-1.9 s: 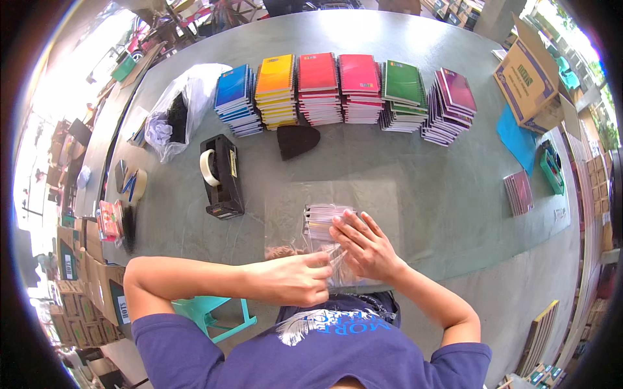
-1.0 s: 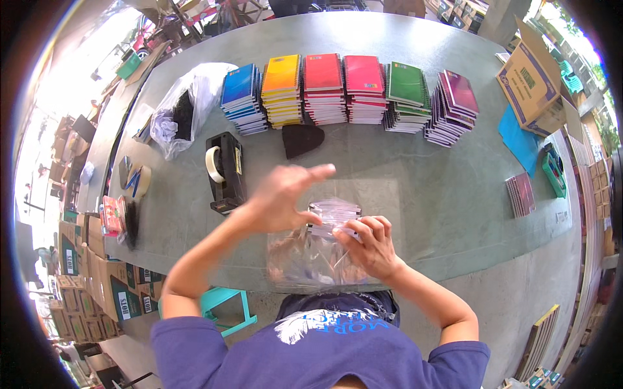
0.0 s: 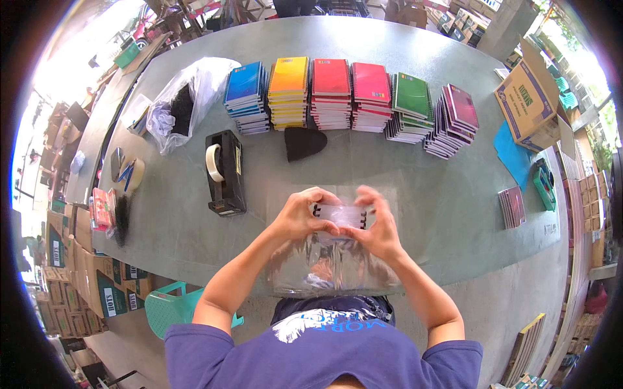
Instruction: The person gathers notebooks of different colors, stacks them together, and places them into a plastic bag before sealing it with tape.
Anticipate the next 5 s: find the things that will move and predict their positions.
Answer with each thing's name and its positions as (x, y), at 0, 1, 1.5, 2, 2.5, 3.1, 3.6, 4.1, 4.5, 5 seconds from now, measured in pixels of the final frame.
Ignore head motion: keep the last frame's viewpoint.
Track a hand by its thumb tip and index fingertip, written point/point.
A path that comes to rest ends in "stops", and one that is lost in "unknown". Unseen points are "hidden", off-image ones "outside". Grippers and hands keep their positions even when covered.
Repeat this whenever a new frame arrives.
plastic-wrapped notebook bundle: (340, 217) (335, 232) (325, 232) (316, 237) (324, 232) (413, 223) (506, 216) stops
notebook stack with blue cover: hidden hidden hidden hidden hidden hidden hidden (245, 83) (355, 148) (347, 180)
left hand: (336, 232)/(335, 202) (329, 251)/(334, 241) (224, 182)/(228, 189) (212, 222)/(210, 227) (326, 236)/(320, 240) (390, 242)/(398, 210) (349, 182)/(355, 166) (240, 89)/(230, 94) (340, 133)/(327, 120) (290, 103)/(295, 99)
right hand: (347, 217)/(366, 197) (343, 235)/(331, 212) (349, 236)/(333, 216) (341, 236)/(329, 217) (335, 256)/(320, 222) (411, 209)/(398, 206) (490, 234)/(508, 216) (403, 156)/(411, 138) (358, 145)/(349, 143) (351, 179)/(345, 177)

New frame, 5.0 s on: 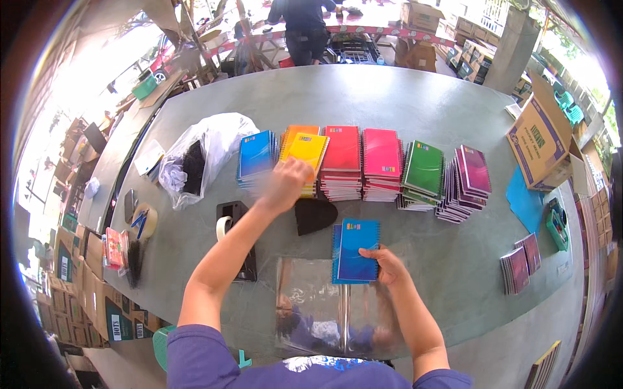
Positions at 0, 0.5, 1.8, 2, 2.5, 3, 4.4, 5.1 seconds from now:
notebook stack with blue cover: (356, 251) (367, 264) (387, 263) (391, 272) (415, 281) (409, 282) (435, 297) (333, 317)
yellow spiral notebook: (306, 156) (372, 262) hidden hidden hidden hidden hidden hidden
red spiral notebook: (342, 149) (342, 146) (386, 260) (383, 275) (407, 266) (416, 251) (450, 270) hidden
pink spiral notebook: (381, 153) (381, 153) (377, 168) (404, 269) (417, 282) (424, 281) hidden hidden
green spiral notebook: (424, 167) (424, 167) (424, 167) (424, 167) (458, 205) (405, 289) (411, 302) hidden
purple spiral notebook: (475, 169) (475, 169) (475, 169) (475, 169) (475, 169) (475, 169) (485, 197) hidden
left hand: (299, 176)/(304, 171) (349, 182)/(360, 167) (373, 187)/(379, 176) (423, 263)/(417, 256) (437, 210)/(450, 203) (422, 195)/(422, 182) (469, 220)/(475, 211) (333, 325)/(323, 289)
right hand: (359, 251)/(354, 246) (371, 265)/(358, 253) (391, 265)/(385, 253) (410, 277)/(392, 261) (446, 269)/(417, 262) (421, 276)/(409, 270) (450, 293)/(437, 285) (351, 346)/(349, 292)

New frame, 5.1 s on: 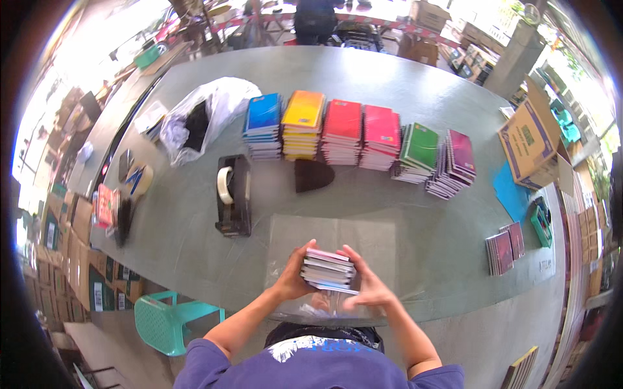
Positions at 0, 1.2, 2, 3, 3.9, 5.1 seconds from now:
notebook stack with blue cover: (327, 270) (343, 262) (337, 263) stops
left hand: (324, 286)/(316, 247) (339, 292)/(322, 255) (321, 264)/(312, 263) (363, 312)/(360, 309) (309, 244)/(308, 234) (334, 239)/(329, 222)
right hand: (343, 304)/(342, 250) (346, 263)/(347, 256) (342, 264)/(353, 267) (414, 275)/(402, 291) (388, 277)/(392, 282) (347, 276)/(358, 281)

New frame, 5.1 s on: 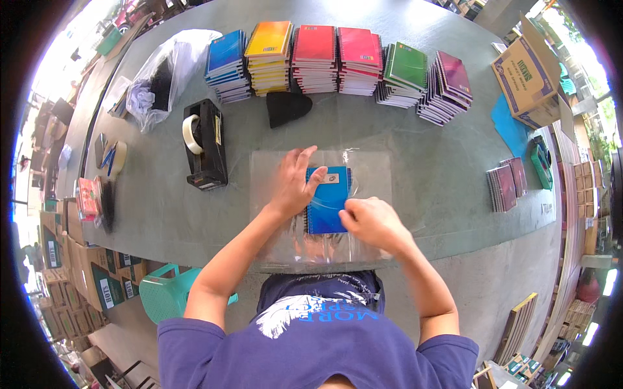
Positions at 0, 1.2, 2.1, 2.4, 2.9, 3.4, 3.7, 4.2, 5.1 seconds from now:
clear plastic wrapping sheet: (323, 206) (318, 204) (310, 207) (304, 212) (303, 210) (324, 207) stops
left hand: (321, 173)/(314, 154) (342, 150)/(337, 137) (316, 171)/(321, 165) (286, 186)/(284, 177) (278, 213)/(278, 221) (335, 215)/(325, 206) (338, 225)/(326, 206) (329, 249)/(323, 220) (199, 182)/(203, 185)
right hand: (340, 215)/(353, 220) (321, 224)/(329, 221) (324, 223)/(321, 192) (324, 227)/(320, 191) (318, 224)/(320, 187) (320, 216)/(335, 169) (340, 229)/(332, 171) (328, 227)/(323, 207) (334, 216)/(333, 202)

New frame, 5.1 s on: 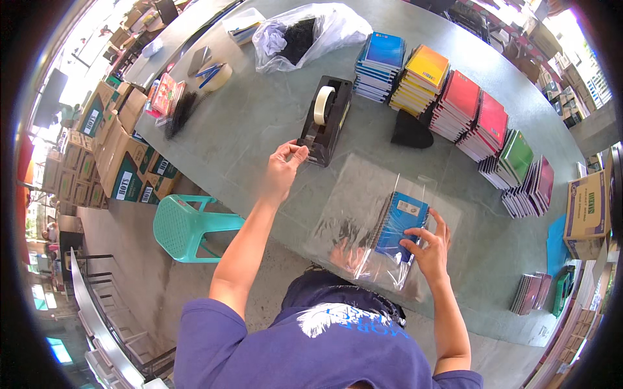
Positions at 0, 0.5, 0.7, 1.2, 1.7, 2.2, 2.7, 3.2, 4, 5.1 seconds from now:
clear plastic wrapping sheet: (397, 233) (396, 236) (394, 235) (397, 235) (403, 230) (406, 229) (402, 229) (409, 224) (407, 227) (403, 230)
left hand: (301, 149)/(302, 153) (298, 170)/(296, 171) (394, 223)/(384, 220) (398, 237)/(388, 206) (395, 250)/(398, 200) (396, 245)/(403, 189) (362, 231)/(376, 212) (401, 226)/(407, 197) (378, 243)/(390, 232) (432, 218)/(419, 222)
right hand: (402, 246)/(407, 235) (400, 245)/(408, 230) (397, 244)/(406, 225) (402, 241)/(423, 221) (394, 244)/(416, 211) (414, 249)/(433, 220) (394, 260)/(406, 240) (409, 234)/(426, 214) (407, 259)/(403, 240) (404, 255)/(399, 239)

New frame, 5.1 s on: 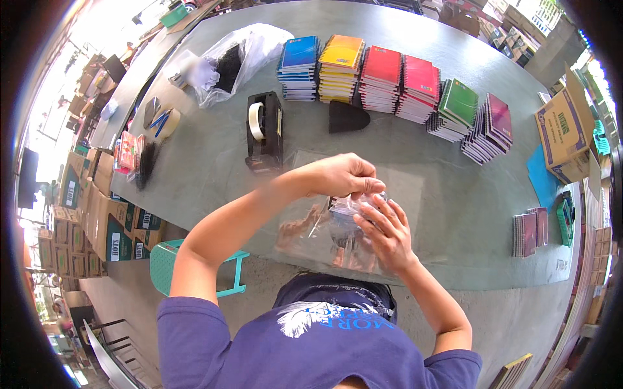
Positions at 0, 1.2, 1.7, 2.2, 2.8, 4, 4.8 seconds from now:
notebook stack with blue cover: (354, 209) (349, 204) (382, 194) (379, 196) (379, 200) (373, 202) (375, 208)
clear plastic wrapping sheet: (354, 209) (349, 207) (386, 195) (379, 196) (382, 204) (373, 205) (375, 209)
left hand: (376, 187)/(366, 196) (353, 294)/(353, 282) (380, 212)/(370, 164) (367, 164)/(377, 179) (363, 225)/(374, 207) (374, 164)/(382, 146) (362, 203)/(365, 200)
right hand: (367, 233)/(355, 218) (333, 213)/(342, 159) (384, 209)/(397, 179) (390, 185)/(383, 189) (389, 225)/(396, 211) (383, 226)/(373, 207) (378, 229)/(365, 211)

